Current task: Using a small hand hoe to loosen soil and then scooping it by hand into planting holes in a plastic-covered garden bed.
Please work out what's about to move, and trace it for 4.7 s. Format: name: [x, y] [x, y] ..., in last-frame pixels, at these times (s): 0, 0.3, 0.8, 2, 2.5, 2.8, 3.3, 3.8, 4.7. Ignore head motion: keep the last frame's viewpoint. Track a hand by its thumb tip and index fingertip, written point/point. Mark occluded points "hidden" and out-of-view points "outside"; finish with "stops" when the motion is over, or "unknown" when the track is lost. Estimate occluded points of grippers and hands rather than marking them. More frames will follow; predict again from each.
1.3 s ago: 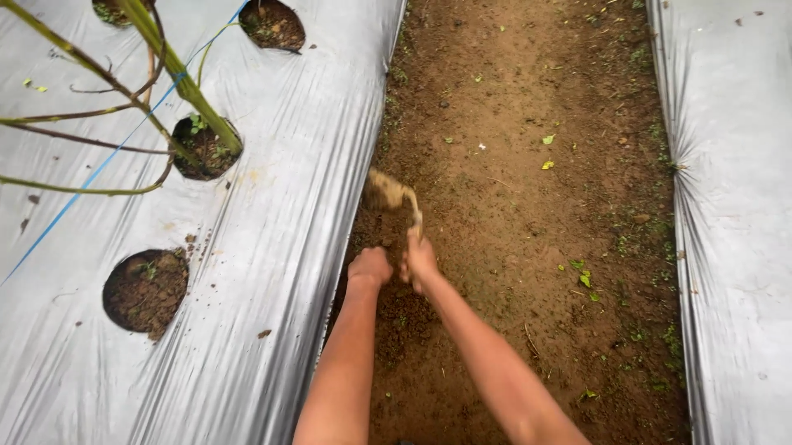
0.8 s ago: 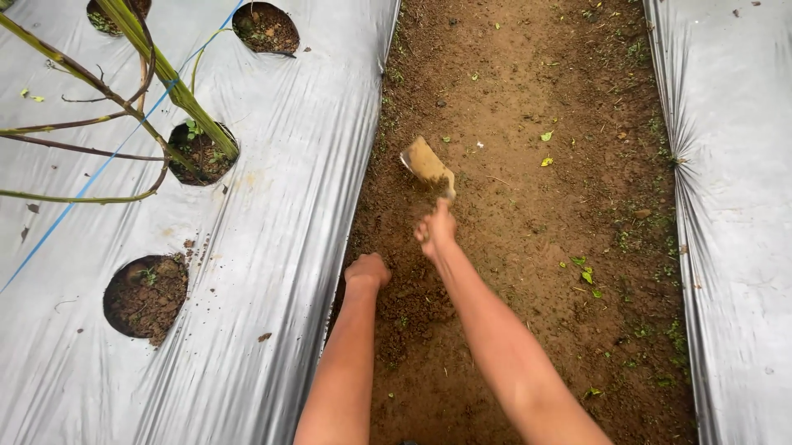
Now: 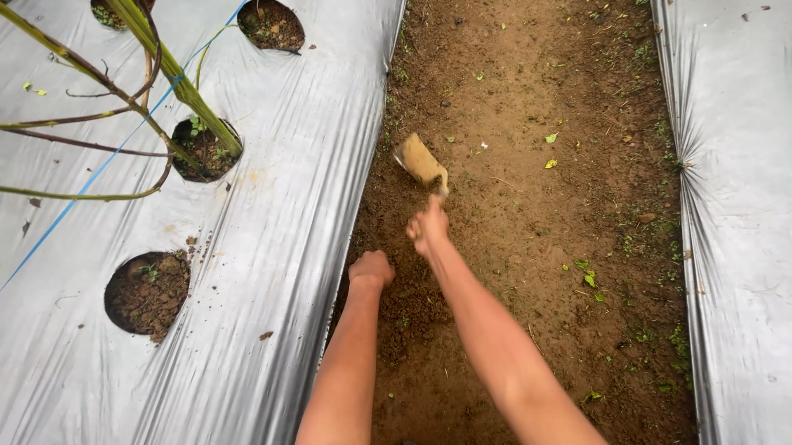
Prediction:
small hand hoe with wooden handle: [427, 169] [412, 185] [419, 220] [418, 266] [438, 267] [451, 263] [438, 282] [506, 252] [515, 251]
left hand: [381, 268]/[381, 276] [374, 267]/[374, 275] [368, 228]/[370, 234] [377, 207]/[385, 215] [386, 217]/[395, 225] [399, 218]/[404, 226] [399, 222]/[399, 225] [401, 234]/[401, 236] [425, 314]/[412, 290]
right hand: [434, 199]/[425, 207] [422, 218]/[416, 231] [433, 261]/[428, 273] [456, 304]/[463, 311] [444, 315]/[442, 321] [454, 315]/[450, 323] [442, 330]/[440, 338] [504, 286]/[496, 297] [454, 297]/[459, 276]

